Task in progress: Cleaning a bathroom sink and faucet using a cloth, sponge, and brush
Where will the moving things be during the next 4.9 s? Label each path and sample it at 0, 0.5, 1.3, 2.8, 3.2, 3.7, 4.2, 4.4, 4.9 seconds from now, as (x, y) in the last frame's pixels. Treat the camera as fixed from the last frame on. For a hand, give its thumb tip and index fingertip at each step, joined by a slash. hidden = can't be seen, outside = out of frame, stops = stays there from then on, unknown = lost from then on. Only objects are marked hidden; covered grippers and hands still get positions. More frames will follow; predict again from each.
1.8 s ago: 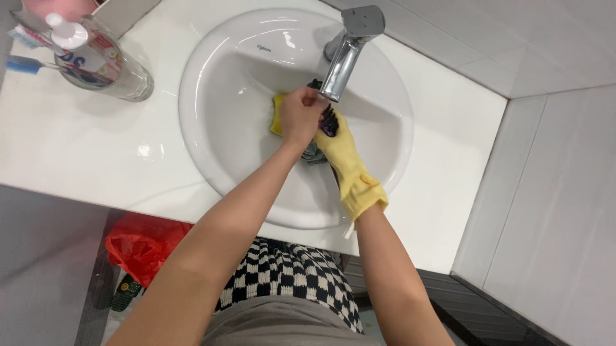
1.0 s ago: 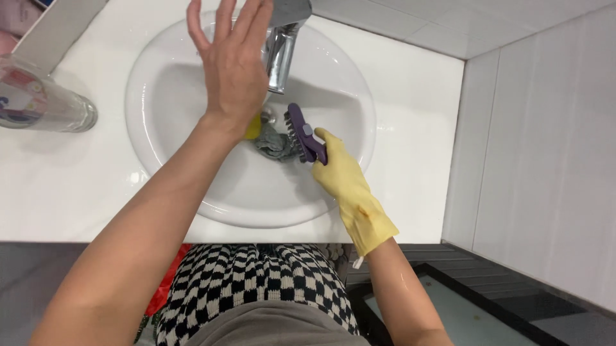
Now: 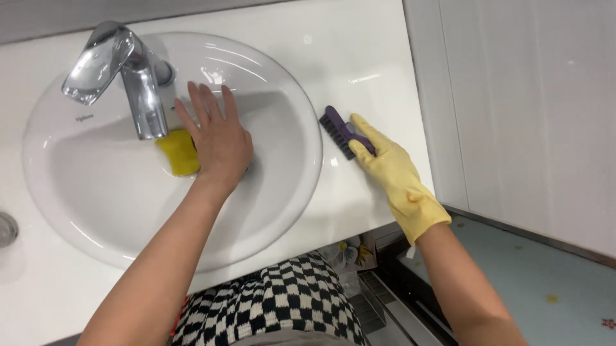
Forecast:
purple scrub brush: (354, 141) (343, 99) (355, 73) (307, 22) (278, 26) (207, 33) (306, 24) (238, 28) (283, 26)
left hand: (237, 133)/(224, 94) (195, 95)/(200, 79) (250, 104)/(255, 92) stops
right hand: (348, 141)/(353, 113) (333, 102)/(329, 78) (348, 74)/(336, 58) (297, 41)/(274, 25) (267, 39)/(244, 22) (204, 46)/(173, 29) (298, 38)/(274, 24) (235, 40)/(208, 25) (275, 35)/(249, 19)

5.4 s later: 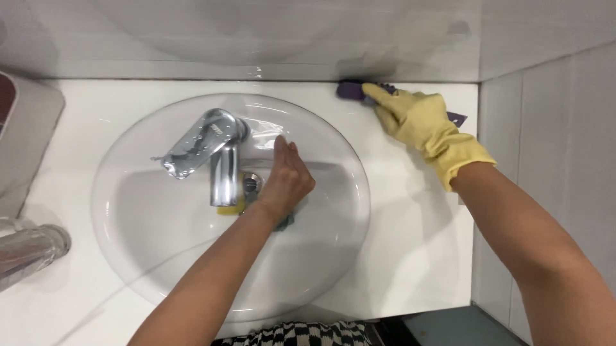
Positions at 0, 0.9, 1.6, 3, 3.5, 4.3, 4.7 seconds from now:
purple scrub brush: (390, 96) (307, 88) (258, 91) (192, 87) (157, 95) (194, 91) (120, 92)
left hand: (292, 162)/(295, 149) (288, 163)/(297, 155) (135, 139)/(135, 112) (153, 108)/(144, 81) (114, 112)/(104, 90) (160, 117)/(153, 92) (81, 107)/(67, 84)
right hand: (376, 107)/(356, 87) (303, 109)/(276, 78) (263, 107)/(256, 86) (230, 99)/(241, 95) (179, 105)/(196, 103) (218, 100)/(241, 105) (134, 96)/(161, 107)

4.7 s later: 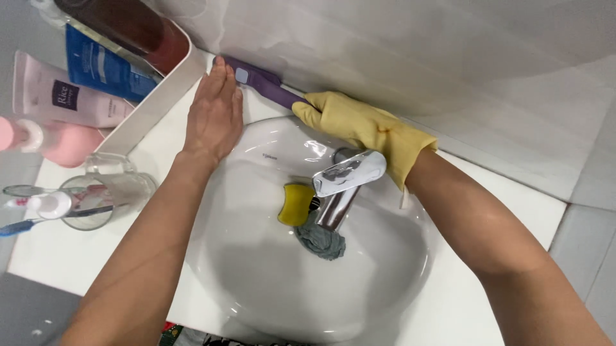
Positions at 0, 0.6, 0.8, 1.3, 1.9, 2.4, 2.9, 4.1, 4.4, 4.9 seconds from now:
purple scrub brush: (279, 94) (396, 153) (297, 102) (340, 128) (305, 99) (332, 120) (375, 121) (330, 110) (250, 76) (390, 172)
left hand: (239, 92)/(234, 68) (337, 140)/(351, 121) (265, 109)/(263, 87) (309, 129)/(307, 105) (273, 108)/(274, 86) (297, 127)/(295, 105) (305, 135)/(345, 116) (274, 117)/(298, 94) (213, 84)/(220, 55) (341, 143)/(361, 122)
right hand: (297, 106)/(308, 121) (418, 165)/(422, 176) (328, 124)/(338, 134) (373, 139)/(373, 155) (334, 124)/(341, 136) (352, 129)/(360, 148) (408, 151)/(409, 167) (365, 137)/(366, 148) (281, 95)/(291, 116) (432, 168)/(429, 188)

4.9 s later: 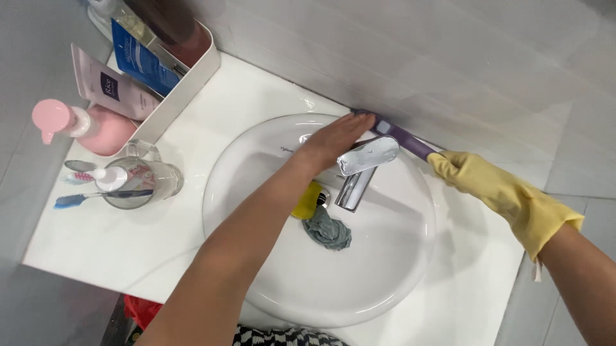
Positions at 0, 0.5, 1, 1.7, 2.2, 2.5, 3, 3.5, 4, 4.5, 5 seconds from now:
purple scrub brush: (409, 142) (299, 95) (415, 219) (330, 311) stops
gray-green cloth: (328, 231) (328, 231) (328, 231) (311, 238) (331, 221) (330, 215) (340, 206) (315, 193) (331, 203) (330, 219) (349, 234)
chrome faucet lever: (369, 156) (369, 156) (369, 156) (369, 156) (366, 156) (379, 154) (377, 145) (377, 145) (377, 145) (377, 145) (367, 157)
left hand: (349, 137)/(367, 119) (251, 101)/(267, 75) (309, 210)/(312, 188) (314, 256)/(305, 235) (349, 212)/(341, 174) (352, 198)/(364, 166) (332, 207)/(329, 196) (300, 224)/(298, 208) (333, 224)/(336, 212) (306, 218)/(318, 192) (327, 219)/(340, 193)
right hand: (431, 155)/(429, 173) (328, 108)/(337, 130) (420, 233)/(413, 250) (350, 288)/(363, 273) (334, 209)/(333, 211) (342, 194)/(337, 198) (343, 206)/(338, 180) (315, 204)/(319, 193) (343, 192)/(334, 187) (340, 189)/(328, 185) (367, 207)/(342, 201)

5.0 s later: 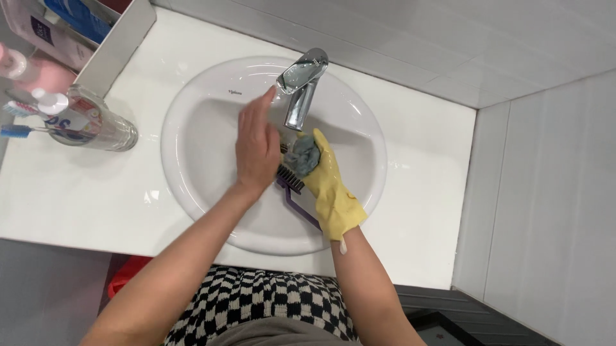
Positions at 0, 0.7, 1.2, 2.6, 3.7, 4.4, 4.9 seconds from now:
gray-green cloth: (303, 155) (292, 170) (320, 156) outside (209, 21) (390, 91) (357, 51)
left hand: (270, 122)/(278, 96) (275, 133)/(295, 156) (290, 134)/(271, 128) (249, 120)/(227, 72) (247, 123)/(226, 73) (251, 123)/(228, 74) (254, 127)/(231, 74)
right hand: (312, 122)/(293, 127) (279, 168)/(289, 164) (361, 130)/(329, 130) outside (226, 53)/(210, 35) (395, 89)/(385, 77) (333, 62)/(319, 48)

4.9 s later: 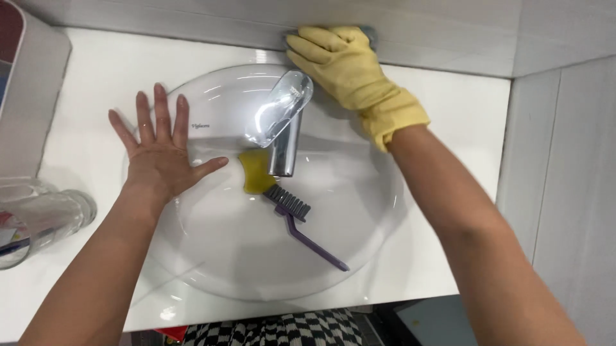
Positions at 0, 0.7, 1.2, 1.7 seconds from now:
gray-green cloth: (346, 38) (456, 120) (504, 84) (522, 11)
left hand: (228, 160)/(183, 97) (233, 157)/(178, 94) (260, 181)/(227, 156) (345, 120)/(350, 81)
right hand: (314, 59)/(291, 45) (445, 132)/(450, 116) (490, 95)/(507, 81) (498, 17)/(549, 25)

